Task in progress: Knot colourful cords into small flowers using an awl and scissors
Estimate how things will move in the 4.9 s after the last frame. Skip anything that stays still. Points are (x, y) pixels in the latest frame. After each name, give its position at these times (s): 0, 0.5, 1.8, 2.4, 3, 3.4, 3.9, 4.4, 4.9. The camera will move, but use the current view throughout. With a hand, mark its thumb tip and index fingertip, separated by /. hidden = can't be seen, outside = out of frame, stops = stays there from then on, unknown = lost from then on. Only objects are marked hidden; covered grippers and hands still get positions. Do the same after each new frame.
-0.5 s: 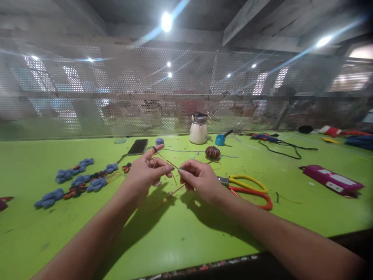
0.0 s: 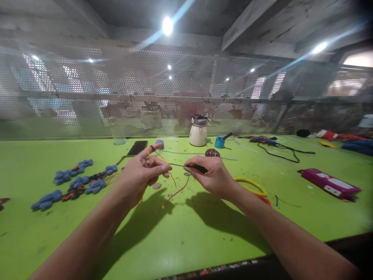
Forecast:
green-handled crochet hook (awl): (192, 166) (193, 169) (192, 172) (193, 168) (189, 178) (190, 177) (189, 178) stops
multicoloured working cord: (170, 166) (168, 169) (173, 168) (169, 165) (173, 171) (173, 169) (170, 170) (171, 174) (171, 175)
left hand: (174, 167)/(163, 146) (172, 167)/(166, 150) (176, 170)/(172, 151) (169, 167)/(168, 147) (180, 175)/(177, 156) (170, 170)/(176, 160) (175, 172)/(175, 161) (178, 174)/(176, 162) (176, 170)/(177, 166)
right hand: (187, 169)/(183, 170) (186, 171)/(184, 172) (181, 172)/(185, 174) (186, 171)/(187, 171) (181, 172)/(176, 164) (182, 173)/(173, 165) (181, 176)/(172, 168) stops

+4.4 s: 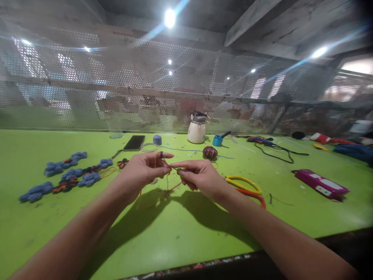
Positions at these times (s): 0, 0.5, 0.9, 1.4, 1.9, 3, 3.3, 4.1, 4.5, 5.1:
green-handled crochet hook (awl): (185, 175) (185, 176) (184, 178) (184, 179) (190, 164) (189, 174) stops
multicoloured working cord: (168, 169) (168, 170) (169, 169) (173, 165) (166, 160) (174, 168) stops
left hand: (175, 169)/(174, 157) (173, 165)/(174, 161) (176, 169)/(174, 159) (175, 165)/(177, 164) (172, 161)/(170, 149) (179, 173)/(165, 139) (178, 174)/(166, 141) (178, 174)/(164, 142) (175, 171)/(166, 143) (177, 172)/(168, 146)
right hand: (178, 173)/(169, 165) (178, 173)/(168, 166) (178, 173)/(168, 166) (177, 169)/(171, 163) (185, 166)/(178, 162) (180, 171)/(172, 163) stops

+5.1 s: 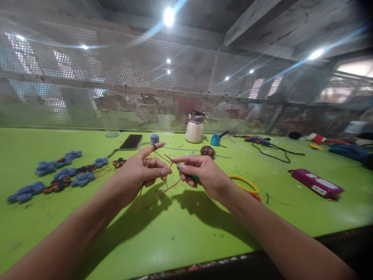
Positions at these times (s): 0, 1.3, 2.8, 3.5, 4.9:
green-handled crochet hook (awl): (186, 173) (183, 177) (182, 166) (181, 168) (184, 175)
multicoloured working cord: (170, 167) (168, 169) (154, 162) (154, 162) (169, 163)
left hand: (173, 172)/(165, 145) (169, 171)/(168, 140) (153, 164)/(157, 137) (151, 165)/(159, 140) (171, 168)/(168, 147)
right hand: (178, 168)/(171, 161) (174, 170)/(168, 166) (175, 170)/(170, 168) (175, 171)/(170, 171) (177, 164)/(171, 156)

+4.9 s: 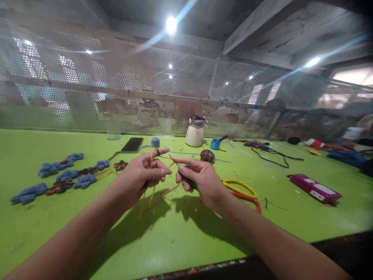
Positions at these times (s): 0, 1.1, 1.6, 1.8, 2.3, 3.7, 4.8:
multicoloured working cord: (170, 166) (166, 174) (167, 176) (168, 176) (167, 175) (167, 179) (167, 178)
left hand: (172, 171)/(169, 151) (164, 178)/(171, 157) (166, 176)/(172, 160) (170, 179)/(171, 161) (167, 179)/(171, 160) (167, 183)/(172, 166) (169, 182)/(173, 164)
right hand: (178, 168)/(172, 160) (181, 175)/(170, 170) (179, 176)/(168, 171) (179, 177)/(168, 172) (181, 176)/(170, 172) (186, 180)/(171, 179) (185, 181)/(170, 179)

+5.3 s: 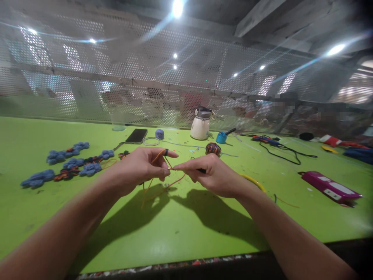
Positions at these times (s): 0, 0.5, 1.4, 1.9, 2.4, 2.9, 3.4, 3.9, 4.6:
green-handled crochet hook (awl): (194, 170) (185, 176) (192, 164) (191, 165) (192, 165) (193, 168) (191, 167) (189, 168) (190, 172)
multicoloured working cord: (171, 169) (172, 161) (167, 158) (169, 156) (172, 155) (173, 156) (171, 158) (169, 160) (171, 158)
left hand: (174, 174)/(177, 157) (175, 162)/(178, 158) (168, 160)/(171, 147) (166, 162)/(158, 157) (172, 162)/(175, 147) (174, 162)/(175, 148) (171, 164)/(174, 153) (174, 165)/(173, 155) (178, 161)/(170, 137)
right hand: (193, 174)/(173, 169) (177, 166)/(172, 162) (189, 169)/(171, 160) (184, 168)/(172, 157) (183, 161)/(176, 150) (184, 161)/(176, 152) (184, 165)/(174, 156) (183, 167)/(171, 160) (181, 165)/(173, 156)

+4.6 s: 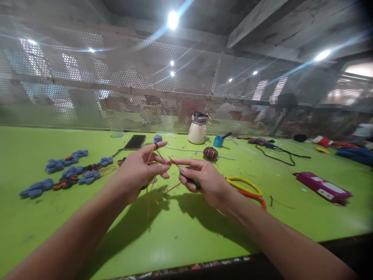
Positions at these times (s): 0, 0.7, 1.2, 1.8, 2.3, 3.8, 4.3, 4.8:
green-handled crochet hook (awl): (187, 177) (184, 181) (186, 176) (190, 165) (191, 165) (189, 172) (188, 171) (191, 170)
multicoloured working cord: (169, 163) (170, 171) (173, 162) (168, 161) (166, 160) (176, 161) (171, 164) (170, 169)
left hand: (176, 166)/(167, 144) (173, 176)/(177, 157) (177, 167)/(174, 146) (170, 168)/(171, 146) (167, 166)/(170, 149) (179, 165)/(168, 144) (174, 166)/(168, 148) (172, 169)/(171, 153)
right hand: (179, 170)/(171, 161) (176, 175)/(168, 172) (180, 165)/(176, 162) (184, 167)/(178, 165) (185, 168)/(179, 167) (182, 163)/(176, 155) (182, 166)/(174, 159) (190, 172)/(173, 169)

